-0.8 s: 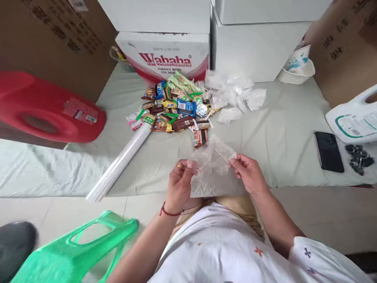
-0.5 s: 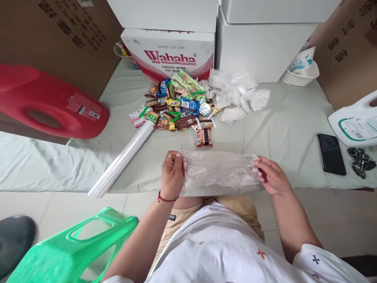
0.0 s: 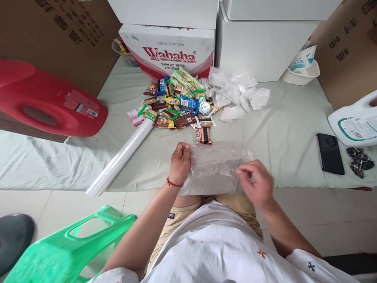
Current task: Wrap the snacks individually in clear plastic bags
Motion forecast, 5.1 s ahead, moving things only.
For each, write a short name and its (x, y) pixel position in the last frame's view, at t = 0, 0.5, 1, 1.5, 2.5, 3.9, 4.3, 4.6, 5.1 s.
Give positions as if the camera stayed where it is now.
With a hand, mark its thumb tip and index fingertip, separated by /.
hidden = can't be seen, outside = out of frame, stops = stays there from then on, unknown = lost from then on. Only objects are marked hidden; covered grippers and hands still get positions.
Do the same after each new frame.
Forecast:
clear plastic wrap sheet: (217, 167) (208, 165) (197, 169) (199, 170) (210, 164) (217, 169) (212, 165) stops
orange and brown snack packet: (203, 135) (203, 135) (203, 135) (203, 135) (203, 135) (203, 135) (203, 139) (221, 125) (213, 163)
left hand: (190, 144)/(189, 151) (183, 147)/(181, 151) (215, 170)/(210, 168) (180, 155)/(179, 162) (197, 172)/(202, 178) (201, 180)/(194, 156) (199, 179)/(194, 154) (199, 179)/(193, 151) (200, 183)/(191, 151)
right hand: (238, 171)/(238, 170) (212, 161)/(212, 164) (213, 162)/(212, 170) (241, 149)/(242, 155) (239, 135)/(244, 141) (227, 142)/(222, 144) (204, 138)/(199, 139) (227, 126)/(220, 117) (220, 170)/(212, 158)

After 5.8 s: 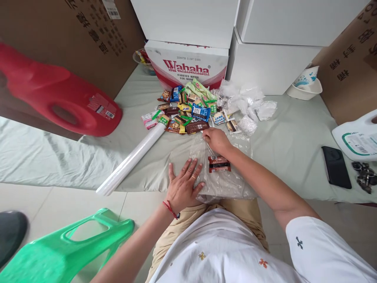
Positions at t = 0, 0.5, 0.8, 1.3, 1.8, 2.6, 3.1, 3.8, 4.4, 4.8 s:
clear plastic wrap sheet: (223, 166) (219, 164) (219, 164) (219, 164) (219, 164) (219, 164) (219, 164) (219, 158) (222, 155) (224, 153)
cream and brown snack packet: (232, 126) (232, 123) (238, 120) (217, 160) (217, 160) hidden hidden hidden hidden hidden
white snack packet with blue lettering: (219, 118) (219, 118) (219, 118) (219, 118) (218, 119) (218, 160) stops
left hand: (203, 182)/(204, 164) (195, 173)/(192, 158) (200, 168)/(203, 156) (206, 177)/(202, 156) (206, 178)/(203, 156) (197, 183)/(195, 166) (190, 196)/(199, 195) (190, 158)/(191, 161) (202, 162)/(206, 156) (209, 154)/(212, 153)
right hand: (205, 137)/(202, 139) (228, 128)/(238, 128) (237, 124)/(241, 122) (220, 167)/(215, 156) (229, 126)/(222, 119) (220, 167)/(214, 155) (236, 200)/(231, 188) (245, 156)/(243, 159) (237, 153)/(237, 156) (239, 151)/(240, 156)

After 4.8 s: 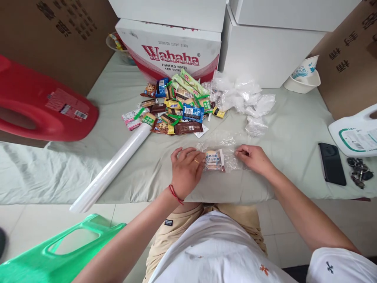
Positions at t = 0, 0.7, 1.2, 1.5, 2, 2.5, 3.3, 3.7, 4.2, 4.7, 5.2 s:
clear plastic wrap sheet: (219, 156) (218, 155) (216, 154) (216, 155) (206, 161) (206, 161) stops
white snack packet with blue lettering: (213, 160) (214, 162) (214, 161) (215, 161) (207, 162) (205, 162) stops
left hand: (202, 159)/(206, 156) (196, 157)/(210, 153) (197, 158)/(211, 154) (198, 157)/(211, 153) (192, 156)/(197, 152) (175, 150)/(177, 148) (186, 156)/(190, 153) (191, 149)/(192, 150) (167, 170)/(172, 172) (189, 161)/(187, 163) (181, 174)/(181, 159)
right hand: (236, 153)/(236, 157) (240, 142)/(238, 140) (203, 132)/(204, 134) (202, 131)/(203, 133) (204, 160)/(204, 161) stops

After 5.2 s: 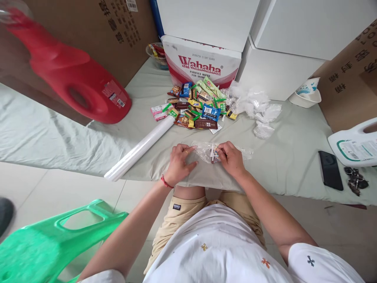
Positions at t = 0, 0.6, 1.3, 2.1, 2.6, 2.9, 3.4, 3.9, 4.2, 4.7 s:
clear plastic wrap sheet: (215, 153) (216, 153) (216, 154) (219, 154) (218, 154) (221, 152) (224, 154) (228, 157) (229, 160) (228, 162)
white snack packet with blue lettering: (215, 153) (215, 153) (215, 154) (219, 152) (217, 154) (217, 154) (221, 155) stops
left hand: (196, 162)/(197, 149) (185, 157)/(182, 159) (197, 153)/(198, 150) (178, 135)/(185, 138) (198, 158)/(194, 159) (217, 153)/(207, 153) (215, 152)/(222, 150) (220, 155)/(223, 150) (221, 159)/(224, 151) (222, 161)/(224, 151)
right hand: (218, 149)/(218, 151) (218, 149)/(217, 151) (219, 156)/(216, 157) (220, 159)/(214, 162) (218, 160)/(213, 151) (217, 157)/(210, 153) (219, 162)/(219, 143) (234, 152)/(234, 153) (245, 170)/(245, 169) (234, 174)/(236, 173)

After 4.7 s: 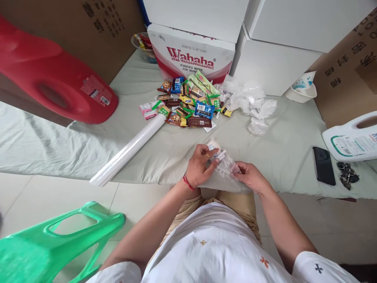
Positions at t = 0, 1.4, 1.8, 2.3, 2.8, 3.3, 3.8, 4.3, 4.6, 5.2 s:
clear plastic wrap sheet: (223, 162) (215, 152) (223, 158) (229, 164) (227, 169) (226, 178) (226, 182) (237, 165) (248, 158) (286, 126)
orange and brown snack packet: hidden hidden hidden hidden hidden hidden hidden (237, 165) (249, 158) (286, 126)
left hand: (217, 161)/(219, 150) (215, 145)/(212, 147) (218, 151)/(222, 153) (223, 155)/(227, 158) (220, 154)/(216, 154) (228, 163)/(223, 162) (232, 167)/(226, 166) (242, 173)/(234, 162) (251, 167)/(241, 158) (176, 158)/(177, 157)
right hand: (229, 174)/(231, 172) (221, 157)/(218, 145) (221, 151)/(221, 155) (225, 156)/(228, 153) (228, 156)/(223, 151) (233, 184)/(225, 165) (230, 188)/(224, 168) (237, 172)/(236, 169) (248, 168)/(246, 160) unknown

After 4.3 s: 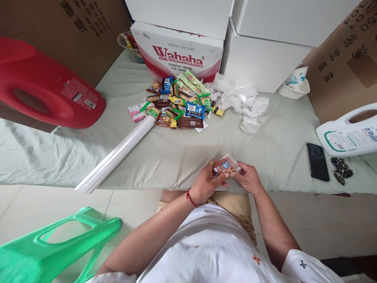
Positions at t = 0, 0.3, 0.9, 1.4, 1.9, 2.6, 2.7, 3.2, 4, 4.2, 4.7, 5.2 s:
clear plastic wrap sheet: (226, 166) (237, 160) (276, 126) (300, 105) stops
orange and brown snack packet: (226, 166) (237, 159) (276, 125) (300, 104) stops
crumpled clear plastic wrap piece: (260, 105) (260, 105) (260, 105) (260, 105) (265, 103) (207, 153) (207, 152) (215, 162) (210, 166) (214, 163) (219, 172) (225, 172)
left hand: (232, 174)/(226, 162) (241, 168)/(233, 158) (166, 161)/(168, 160) (172, 165)/(177, 162) (172, 165)/(177, 164) (209, 146)/(210, 152) (207, 146)/(207, 151) (201, 144)/(198, 152) (202, 149)/(199, 157) (212, 154)/(209, 161) (201, 154)/(201, 159) (214, 162)/(215, 167)
right hand: (229, 173)/(228, 169) (239, 168)/(238, 160) unknown

